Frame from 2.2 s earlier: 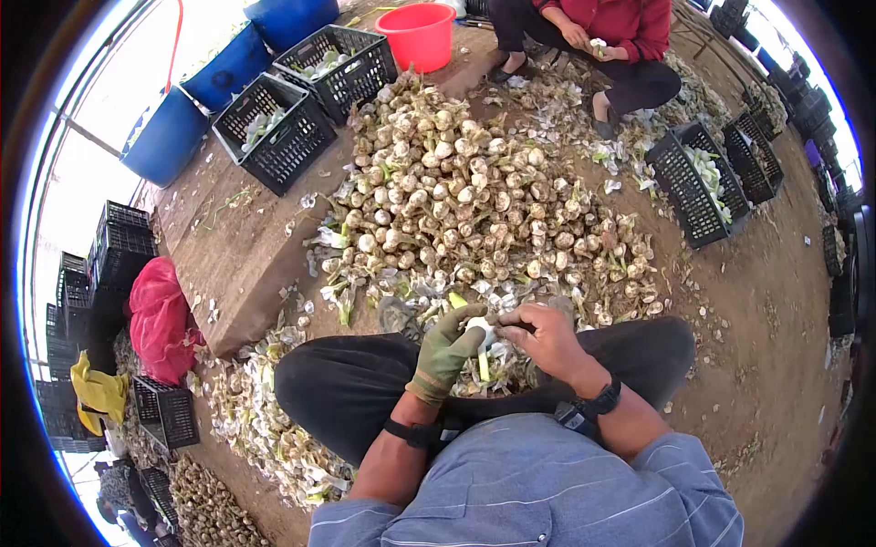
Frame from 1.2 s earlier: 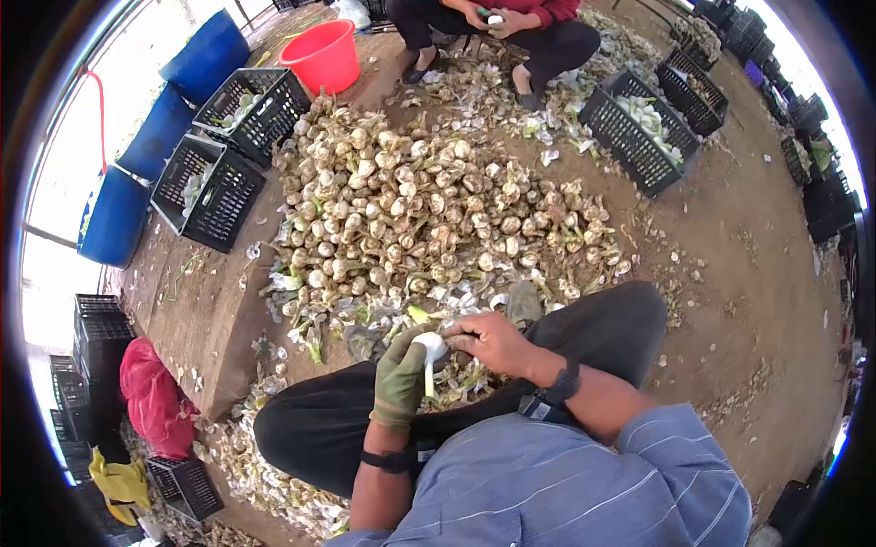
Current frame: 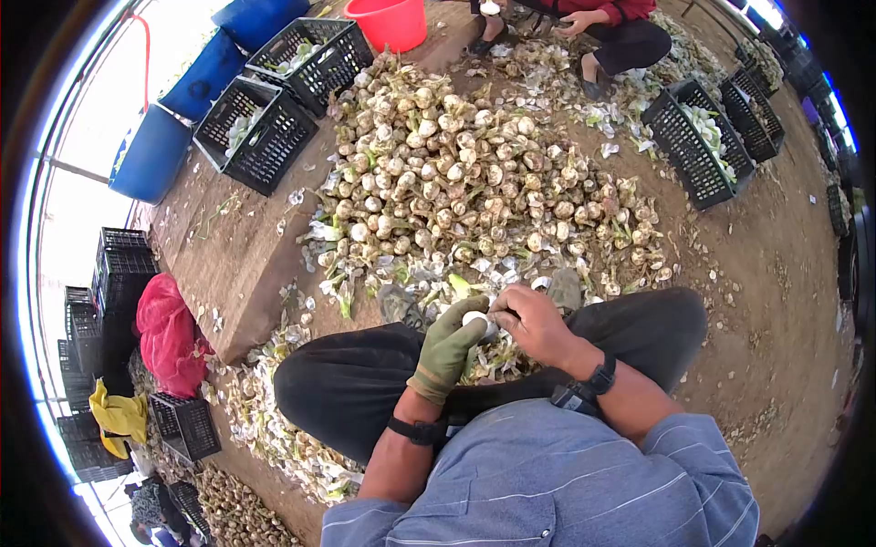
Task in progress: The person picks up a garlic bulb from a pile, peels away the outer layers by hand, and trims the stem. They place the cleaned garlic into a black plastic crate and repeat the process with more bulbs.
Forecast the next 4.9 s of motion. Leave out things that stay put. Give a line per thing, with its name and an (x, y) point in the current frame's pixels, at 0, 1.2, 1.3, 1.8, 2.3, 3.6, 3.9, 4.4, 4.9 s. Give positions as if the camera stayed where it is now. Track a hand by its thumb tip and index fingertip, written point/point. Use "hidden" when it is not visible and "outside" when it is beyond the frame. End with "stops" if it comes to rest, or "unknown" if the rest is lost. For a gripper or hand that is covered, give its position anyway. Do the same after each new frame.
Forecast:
garlic bulb: (478, 325) (457, 325) (458, 325) (459, 325) (442, 313) (202, 103) hidden hidden hidden
garlic bulb: hidden hidden hidden hidden hidden hidden hidden (534, 194) (456, 274)
left hand: (478, 319)/(484, 300) (439, 310)/(466, 302) (439, 309)/(464, 301) (444, 310)/(467, 304) (416, 300)/(448, 296) (404, 295)/(414, 294) (421, 291)/(430, 293) (445, 287)/(451, 290) (445, 284)/(453, 272)
right hand: (493, 320)/(496, 306) (478, 317)/(483, 309) (471, 327)/(478, 313) (478, 317)/(481, 315) (469, 333)/(465, 301) (326, 160)/(323, 177) (511, 253)/(519, 264) (527, 198)/(543, 193) (464, 287)/(464, 263)

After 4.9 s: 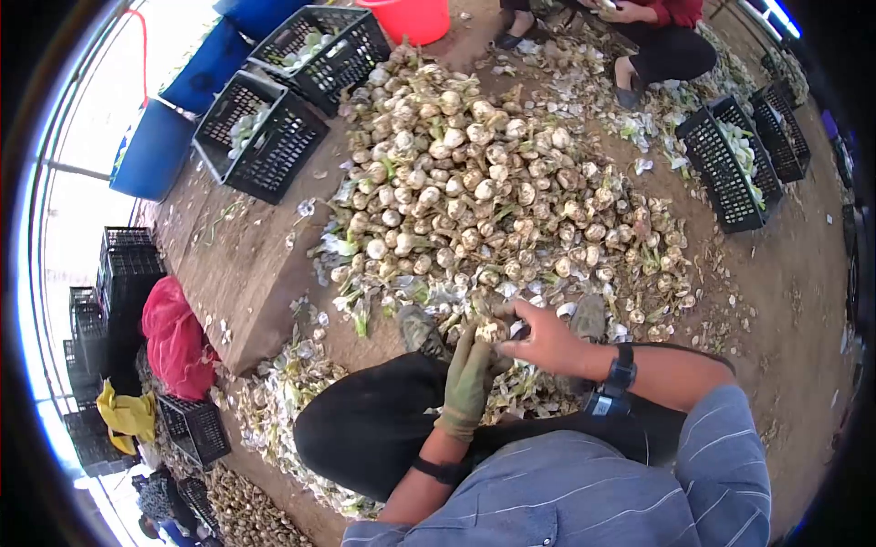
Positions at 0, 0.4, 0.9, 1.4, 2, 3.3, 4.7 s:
garlic bulb: (491, 331) (500, 379) (520, 386) (524, 381) (525, 381) (515, 399) (517, 392)
left hand: (479, 340)/(486, 323) (514, 394)/(497, 363) (531, 400)/(519, 373) (533, 396)/(524, 368) (535, 400)/(525, 365) (505, 399)/(521, 369) (512, 380)/(527, 380)
right hand: (501, 351)/(501, 320) (509, 381)/(514, 362) (532, 378)/(526, 369) (538, 370)/(531, 360) (536, 375)/(533, 364) (568, 347)/(563, 335) (528, 397)/(532, 382)

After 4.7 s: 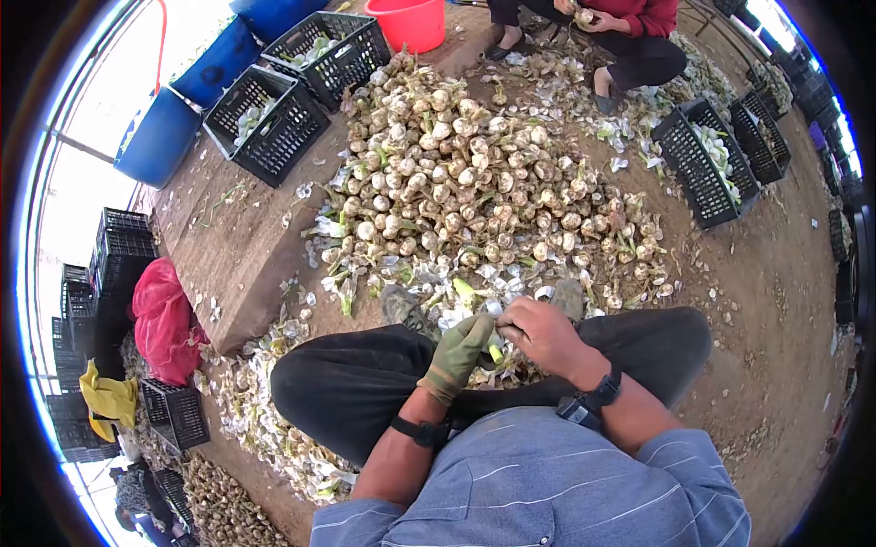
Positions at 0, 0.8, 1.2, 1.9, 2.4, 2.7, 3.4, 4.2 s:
left hand: (485, 316)/(501, 323) (490, 335)/(493, 312) (498, 338)/(504, 323) (496, 336)/(503, 322) (499, 341)/(503, 322) (506, 345)/(502, 319) (516, 356)/(506, 319) (510, 353)/(499, 312)
right hand: (502, 337)/(505, 323) (509, 332)/(505, 314) (514, 333)/(517, 329) (518, 341)/(516, 326) (534, 302)/(534, 301) (522, 324)/(515, 308) (522, 325)/(526, 316) (528, 305)/(534, 299)

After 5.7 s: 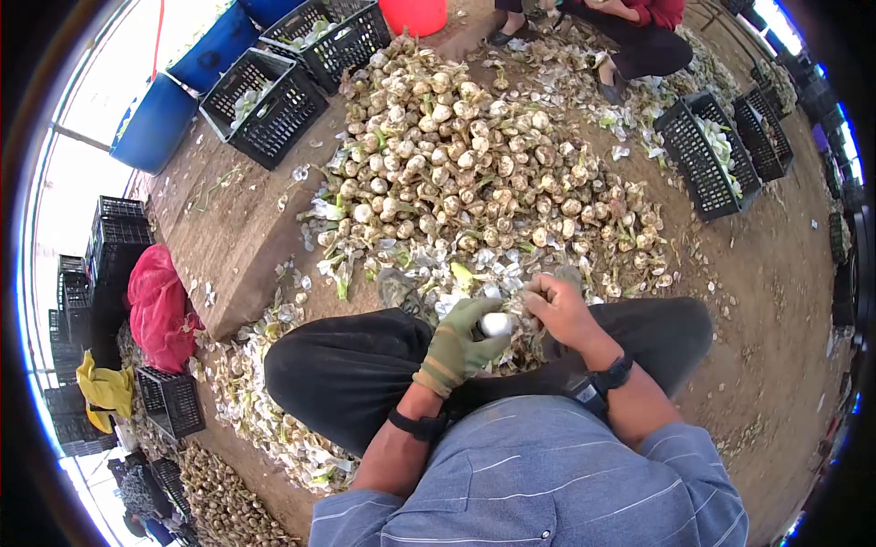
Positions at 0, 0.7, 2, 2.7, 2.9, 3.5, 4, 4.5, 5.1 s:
garlic bulb: (495, 325) (503, 256) hidden hidden hidden hidden hidden hidden hidden
garlic bulb: hidden hidden hidden (562, 181) (515, 242) (505, 317) (505, 323) (486, 319) (491, 325)
left hand: (506, 335)/(500, 305) (462, 296)/(466, 288) (455, 269)/(457, 266) (479, 283)/(479, 278) (504, 282)/(492, 259) (524, 338)/(507, 306) (506, 333)/(502, 305) (492, 328)/(496, 307) (481, 326)/(495, 302)
right hand: (528, 298)/(524, 300) (506, 242)/(498, 252) (575, 204)/(583, 198) (563, 177)/(568, 178) (515, 232)/(513, 226) (508, 313)/(515, 304) (527, 321)/(510, 296) (504, 334)/(502, 322) (561, 268)/(555, 262)

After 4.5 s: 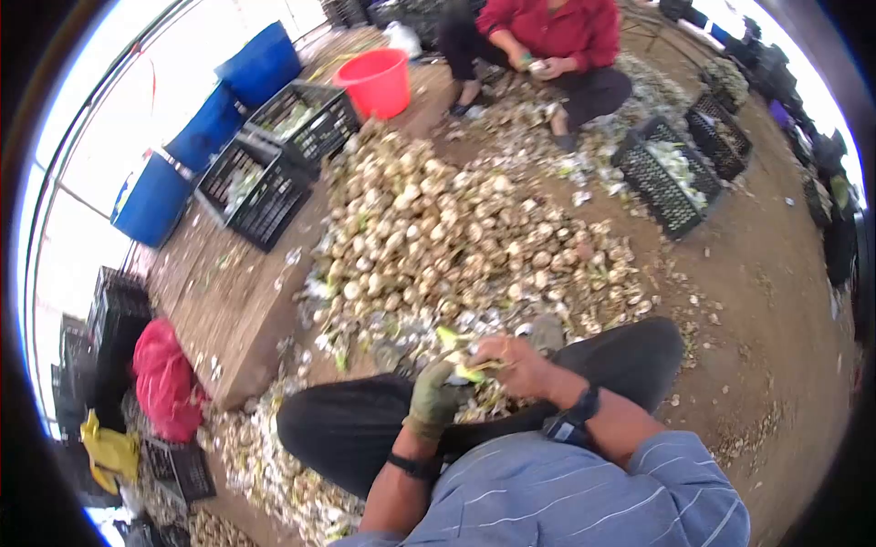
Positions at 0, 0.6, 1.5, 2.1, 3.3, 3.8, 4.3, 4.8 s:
garlic bulb: (458, 366) (465, 372) (463, 351) (453, 364) (403, 286) hidden hidden hidden
left hand: (465, 373)/(468, 356) (455, 373)/(467, 352) (451, 360)/(452, 336) (441, 362)/(455, 344) (413, 347)/(419, 340) (419, 341)/(424, 336) (436, 335)/(438, 331) (442, 331)/(429, 319)
right hand: (475, 376)/(472, 367) (519, 314)/(514, 310) (484, 356)/(490, 350) (511, 332)/(503, 336) (401, 267)/(396, 278) (457, 312)/(467, 312) (517, 255)/(507, 240) (442, 317)/(442, 318)

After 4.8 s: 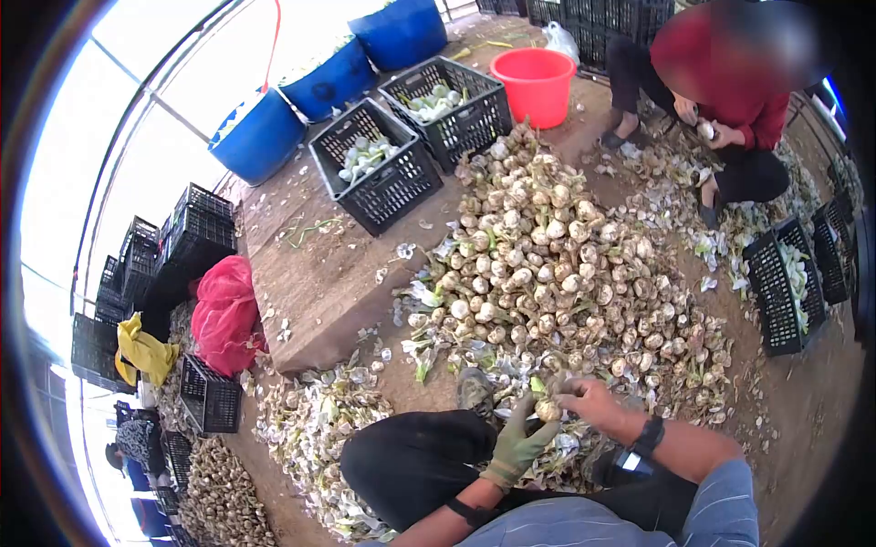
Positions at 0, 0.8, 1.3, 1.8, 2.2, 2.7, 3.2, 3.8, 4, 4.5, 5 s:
garlic bulb: (547, 408) (543, 451) (551, 448) (550, 475) (553, 457) (555, 463) (552, 450) (550, 454) (557, 457) (562, 464) (556, 454)
left hand: (554, 421)/(544, 398) (554, 464)/(550, 436) (557, 463)/(556, 433) (539, 471)/(566, 453) (546, 454)/(562, 438) (553, 456)/(560, 443) (544, 447)/(553, 437) (539, 448)/(557, 432) (550, 457)/(558, 434) (556, 468)/(566, 446) (553, 459)/(557, 434)
right hand: (557, 400)/(554, 396) (563, 443)/(555, 438) (565, 448)/(566, 434) (597, 444)/(588, 436) (584, 466)/(592, 445) (569, 464)/(577, 458) (562, 472)/(563, 467) (596, 464)/(595, 461) (561, 473)/(573, 452) (574, 468)/(576, 450) (573, 459)/(576, 458)

